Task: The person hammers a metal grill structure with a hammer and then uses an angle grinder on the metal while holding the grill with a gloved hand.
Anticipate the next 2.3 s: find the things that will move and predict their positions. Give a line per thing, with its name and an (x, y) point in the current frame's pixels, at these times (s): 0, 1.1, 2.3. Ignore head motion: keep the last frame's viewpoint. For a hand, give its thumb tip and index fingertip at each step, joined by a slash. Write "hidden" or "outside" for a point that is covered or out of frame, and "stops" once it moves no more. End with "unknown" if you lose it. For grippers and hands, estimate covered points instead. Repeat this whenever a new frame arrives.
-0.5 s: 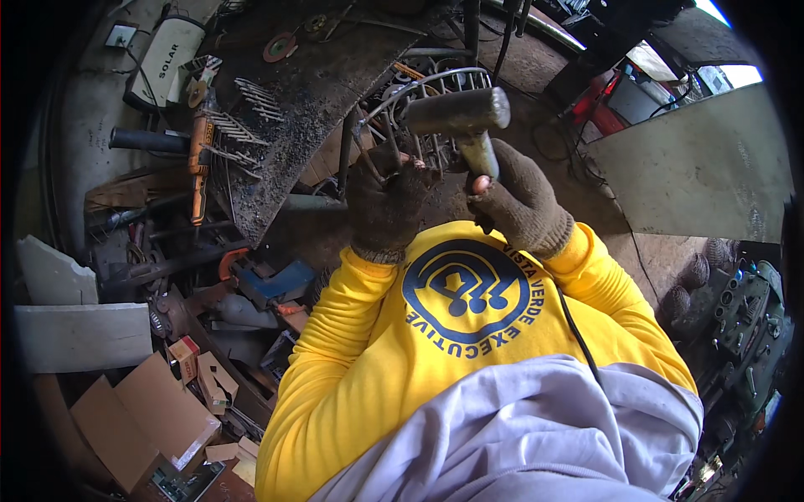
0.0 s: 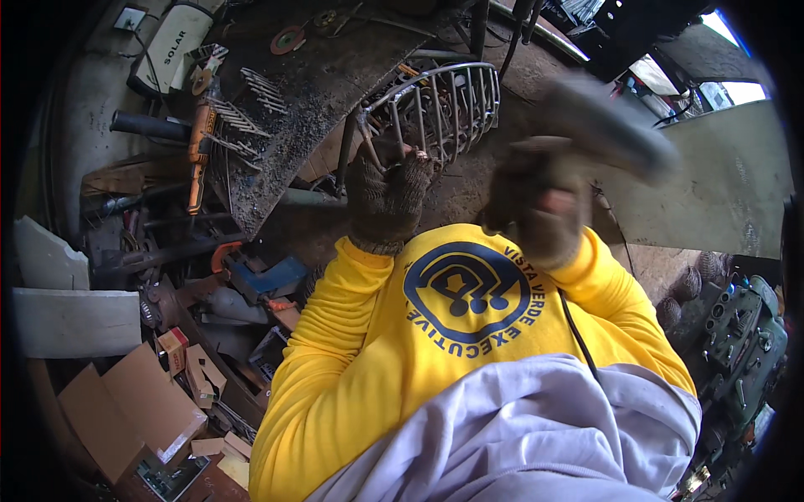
steel hammer: (597, 138) (527, 145) (515, 116)
curved metal grill cage: (430, 113) (490, 123) (493, 171)
left hand: (416, 155)/(403, 149) (451, 193)/(429, 166) (476, 175)/(494, 140)
right hand: (522, 190)/(501, 155) (525, 132)/(519, 116) (504, 99)/(492, 111)

